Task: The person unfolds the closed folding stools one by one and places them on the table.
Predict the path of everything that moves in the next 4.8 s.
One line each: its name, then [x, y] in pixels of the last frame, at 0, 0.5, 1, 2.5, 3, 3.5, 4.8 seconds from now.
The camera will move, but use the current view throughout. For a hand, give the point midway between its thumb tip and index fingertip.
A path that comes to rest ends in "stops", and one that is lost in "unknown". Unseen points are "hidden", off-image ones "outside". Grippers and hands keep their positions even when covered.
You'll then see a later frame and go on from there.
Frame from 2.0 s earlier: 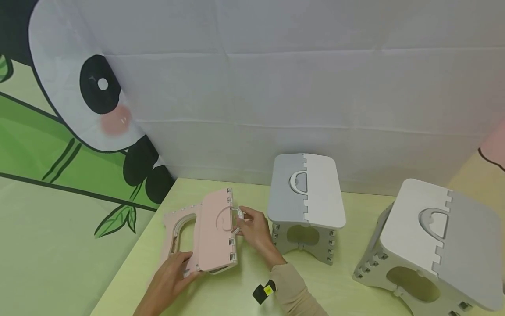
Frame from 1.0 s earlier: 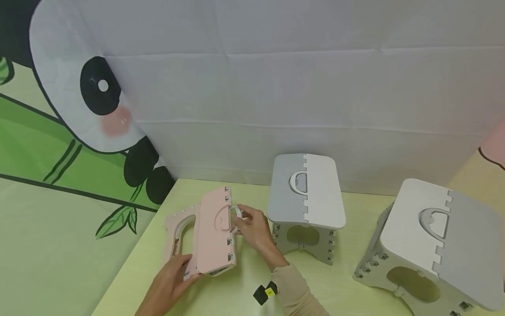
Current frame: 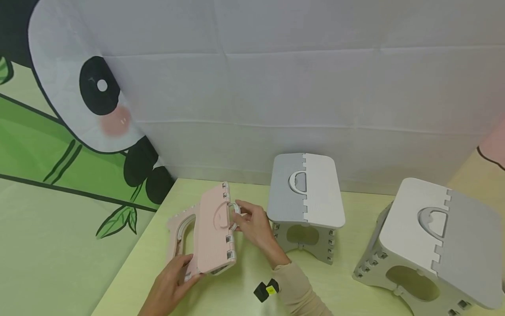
left hand: [192, 265] [191, 266] [194, 266] [196, 263] [199, 262] [200, 261] [203, 259]
right hand: [227, 206] [225, 204] [223, 201] [211, 192] [209, 191] [205, 192] [191, 194]

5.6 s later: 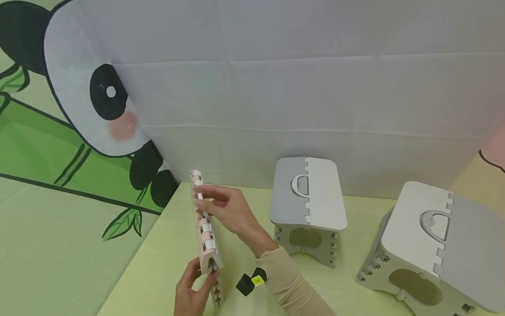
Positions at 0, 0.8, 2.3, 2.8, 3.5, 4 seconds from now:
right hand: [190, 198] [185, 199] [199, 209] [206, 217] [212, 231] [216, 240]

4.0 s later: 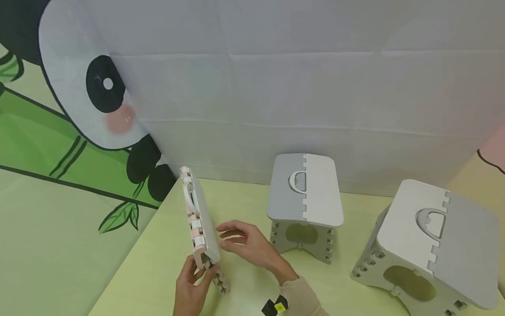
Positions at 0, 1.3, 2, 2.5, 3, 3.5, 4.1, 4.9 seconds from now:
right hand: [213, 235] [210, 258] [207, 262] [206, 262] [206, 263] [205, 263] [211, 261] [215, 258]

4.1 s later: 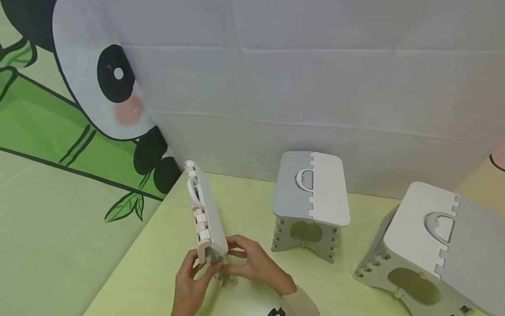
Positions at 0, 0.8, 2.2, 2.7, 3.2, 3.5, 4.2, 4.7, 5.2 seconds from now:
left hand: [209, 254] [205, 255] [199, 256] [196, 257] [195, 257] [195, 257] [192, 257] stops
right hand: [215, 255] [219, 252] [222, 251] [223, 248] [226, 247] [227, 246] stops

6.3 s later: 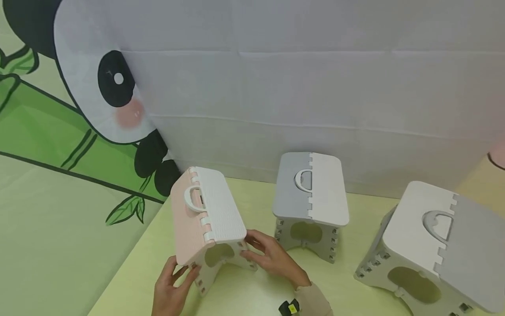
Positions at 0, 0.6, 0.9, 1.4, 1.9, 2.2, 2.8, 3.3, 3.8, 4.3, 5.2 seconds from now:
left hand: [189, 259] [192, 259] [192, 257] [186, 252] [181, 249] [184, 247] [187, 242] [193, 243] stops
right hand: [232, 243] [232, 243] [232, 242] [233, 234] [234, 229] [233, 226] [228, 227] [221, 231] [218, 236] stops

